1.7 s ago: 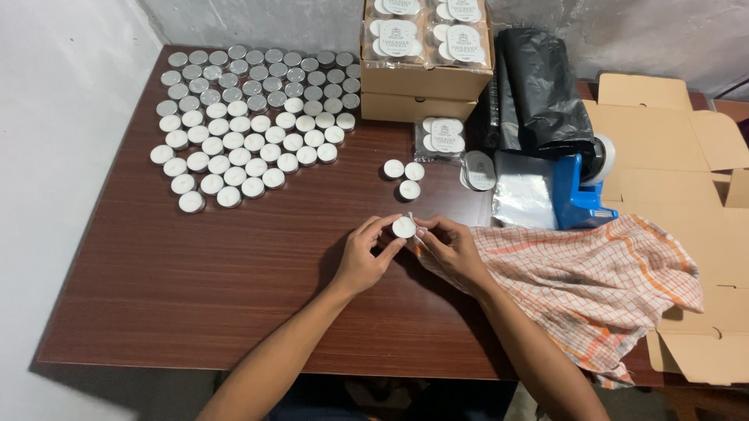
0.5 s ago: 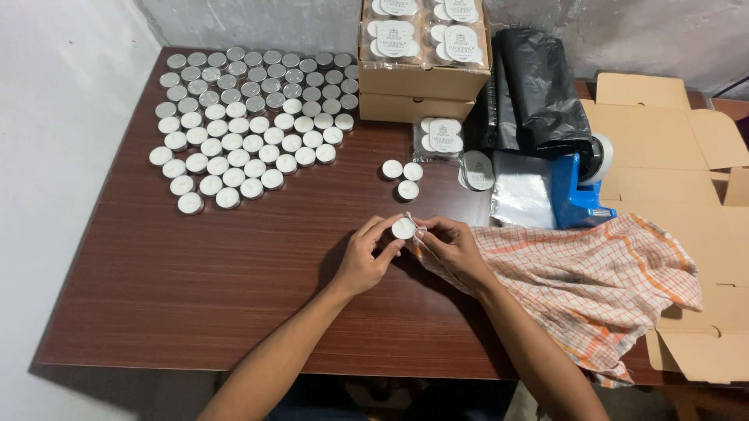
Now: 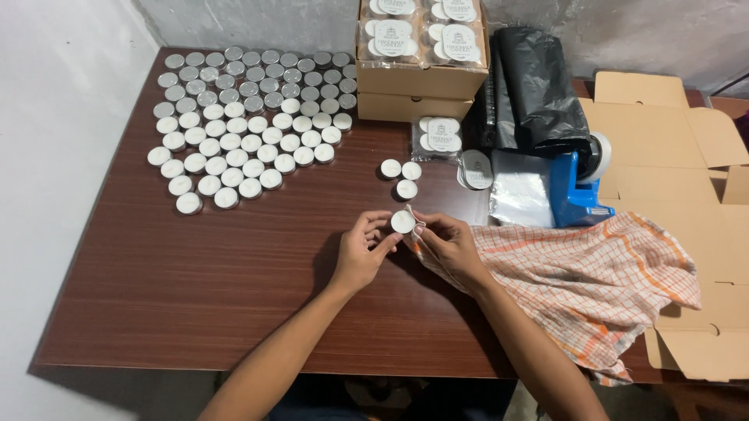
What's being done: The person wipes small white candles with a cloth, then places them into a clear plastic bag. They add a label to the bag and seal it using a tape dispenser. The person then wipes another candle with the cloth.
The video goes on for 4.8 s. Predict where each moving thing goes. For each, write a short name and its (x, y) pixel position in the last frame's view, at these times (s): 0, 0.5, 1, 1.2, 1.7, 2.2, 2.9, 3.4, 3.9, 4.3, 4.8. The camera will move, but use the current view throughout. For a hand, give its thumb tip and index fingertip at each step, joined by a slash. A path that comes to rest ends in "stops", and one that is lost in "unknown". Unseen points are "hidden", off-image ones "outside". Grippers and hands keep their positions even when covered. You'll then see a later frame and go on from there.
orange checkered cloth: (573, 281) (574, 282) (574, 281) (574, 281) (575, 280) (574, 282) (579, 282) (576, 283) (602, 286) (606, 279) (720, 261)
white tealight candle: (403, 221) (399, 227) (401, 226) (403, 228) (402, 228) (392, 215) (385, 190) stops
left hand: (397, 236)/(389, 211) (403, 239)/(396, 213) (405, 240)/(400, 214) (406, 240)/(401, 215) (405, 241)/(399, 218) (394, 227)/(386, 206) (388, 204)/(375, 185) (379, 199)/(370, 181) (375, 197)/(372, 188) (374, 198)/(373, 189) (377, 199)/(378, 191)
right hand: (414, 226)/(411, 214) (412, 232)/(408, 218) (409, 235)/(405, 217) (414, 230)/(406, 211) (412, 231)/(410, 218) (432, 225)/(429, 219) (413, 238)/(407, 234) (407, 253)/(401, 252) (586, 257)/(580, 251) (553, 294)/(569, 276) outside

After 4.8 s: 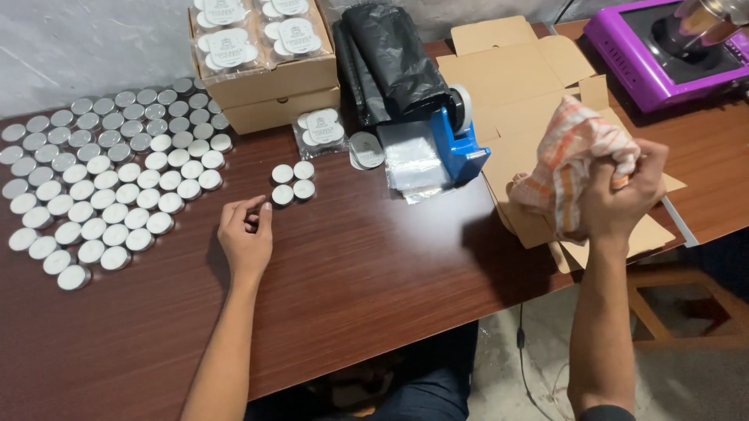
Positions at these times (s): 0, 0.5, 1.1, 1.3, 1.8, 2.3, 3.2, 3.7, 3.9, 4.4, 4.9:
orange checkered cloth: (573, 164) (548, 174) (545, 174) (550, 182) stops
white tealight candle: (303, 189) (303, 189) (303, 189) (303, 189) (303, 189) (303, 189) (303, 189) (303, 189) (303, 189) (308, 186) (326, 179)
clear plastic bag: hidden hidden hidden hidden (408, 165) (420, 169) (323, 226) (289, 220) (238, 203) (258, 207) (276, 210)
left hand: (266, 206)/(265, 198) (266, 206)/(266, 199) (272, 208)/(270, 201) (268, 209)/(273, 208) (256, 208)/(264, 211) (252, 213)/(262, 216) (307, 240)/(303, 229) (274, 220)/(273, 217) (232, 210)/(233, 211) (249, 214)/(250, 212) (261, 218)/(263, 218)
right hand: (616, 161)/(625, 157) (532, 176)/(550, 167) (537, 168)/(568, 161) (514, 180)/(512, 179) (425, 183)/(419, 181) (442, 175)/(437, 173) (377, 226)/(367, 194) (339, 206)/(340, 199) (324, 195)/(329, 185) (302, 196)/(324, 183) (325, 194)/(324, 163)

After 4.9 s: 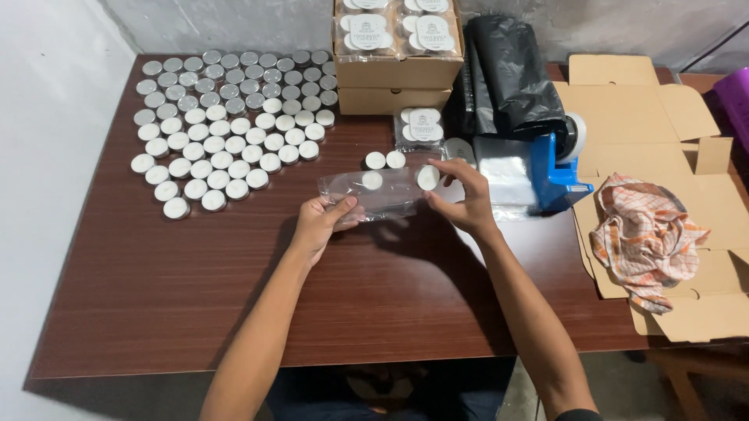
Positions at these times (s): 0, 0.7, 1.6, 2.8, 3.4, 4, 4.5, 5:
white tealight candle: (371, 180) (371, 180) (371, 180) (431, 173) (401, 204) (374, 197) (331, 189) (330, 184)
white tealight candle: (427, 178) (411, 195) (360, 215) (355, 207) (369, 219) (366, 218) (347, 208) (343, 203)
white tealight candle: (396, 159) (396, 159) (396, 159) (396, 159) (396, 159) (396, 159) (396, 159) (412, 181)
clear plastic bag: (370, 195) (373, 198) (375, 198) (373, 190) (384, 205) (383, 205) (352, 180) (352, 178)
left hand: (355, 200)/(355, 200) (359, 202)/(357, 196) (347, 194)/(361, 185) (340, 188)/(358, 177) (370, 218)/(377, 195) (372, 220)/(378, 202) (343, 207)/(349, 176) (334, 187)/(345, 174)
right hand: (423, 192)/(432, 162) (409, 207)/(412, 182) (443, 185)/(430, 165) (425, 187)/(437, 155) (407, 220)/(398, 184) (414, 211)/(387, 191) (418, 192)/(407, 170) (414, 197)/(421, 176)

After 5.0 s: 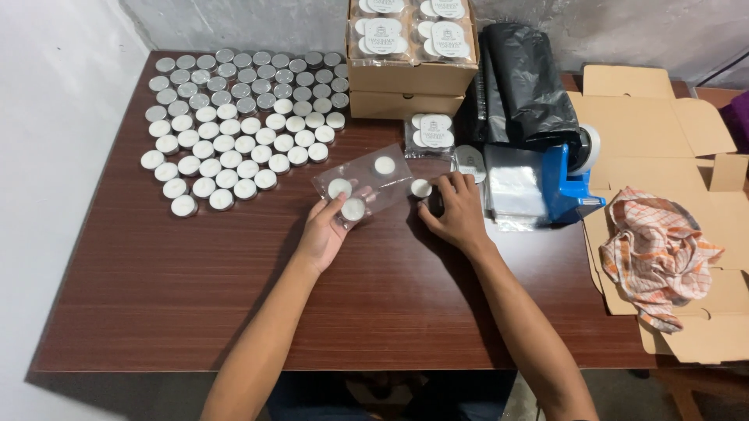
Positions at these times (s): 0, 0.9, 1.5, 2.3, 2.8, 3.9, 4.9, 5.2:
white tealight candle: (339, 189) (374, 210) (367, 208) (336, 190) (344, 193) (366, 210) (374, 217) (387, 229)
white tealight candle: (352, 209) (376, 232) (372, 231) (347, 210) (352, 214) (371, 232) (396, 228) (409, 227)
white tealight candle: (421, 188) (415, 216) (394, 227) (366, 204) (373, 208) (394, 231) (409, 211) (416, 211)
white tealight candle: (384, 165) (384, 165) (384, 165) (407, 191) (420, 183) (390, 207) (388, 201) (393, 210)
clear plastic bag: (363, 185) (397, 217) (392, 213) (360, 186) (369, 191) (392, 215) (400, 199) (408, 202)
left hand: (344, 193)/(355, 180) (375, 218)/(385, 207) (379, 214)/(384, 201) (342, 185)/(352, 183) (350, 188)/(357, 188) (375, 214)/(383, 206) (369, 207)/(373, 197) (381, 212)/(380, 197)
right hand: (423, 205)/(432, 184) (422, 229)/(412, 201) (433, 205)/(422, 203) (408, 205)/(421, 183) (419, 194)/(428, 177) (405, 213)/(401, 200) (418, 196)/(417, 194) (416, 193)/(415, 182)

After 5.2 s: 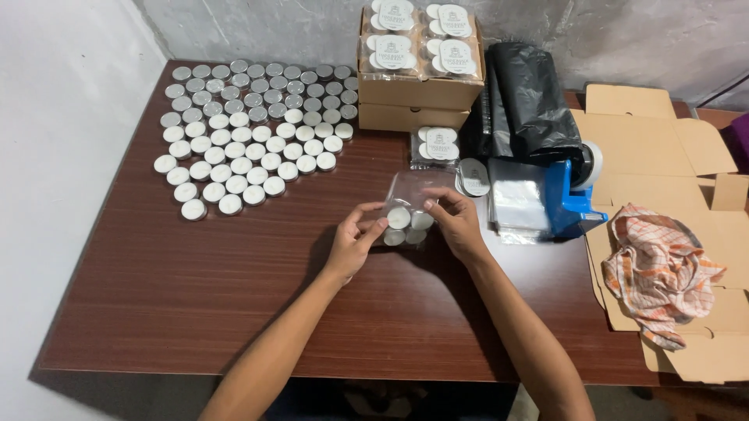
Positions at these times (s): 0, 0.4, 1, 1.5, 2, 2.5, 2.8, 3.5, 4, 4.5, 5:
white tealight candle: (393, 236) (394, 239) (394, 242) (391, 245) (389, 246) (387, 245) (389, 246) stops
white tealight candle: (414, 235) (415, 237) (415, 240) (412, 242) (411, 243) (409, 243) (411, 243) (412, 250) stops
white tealight candle: (399, 218) (397, 223) (397, 228) (396, 230) (394, 229) (391, 228) (393, 229) (395, 234) (395, 233) (391, 234) (388, 234)
clear plastic bag: (413, 210) (405, 217) (405, 221) (403, 219) (400, 219) (398, 218) (401, 219) (400, 227) stops
white printed label: hidden hidden hidden hidden (473, 178) (476, 181) (489, 169) (453, 155) (415, 194) (408, 221) (401, 237)
left hand: (387, 220)/(387, 205) (386, 220)/(393, 205) (389, 221)/(401, 209) (385, 217)/(404, 212) (388, 210)/(406, 210) (386, 208)/(403, 210) (385, 220)/(403, 208) (386, 221)/(402, 212) (387, 221)/(404, 213) (384, 221)/(400, 212) (380, 219)/(396, 208)
right hand: (422, 202)/(421, 192) (420, 203)/(422, 201) (421, 204)/(421, 206) (440, 187)/(441, 183) (461, 193)/(474, 178) (477, 186)/(474, 182) (482, 183)/(489, 190) (458, 159)/(481, 105) (428, 182)/(421, 173) (419, 205)/(411, 201) (413, 222)/(410, 218)

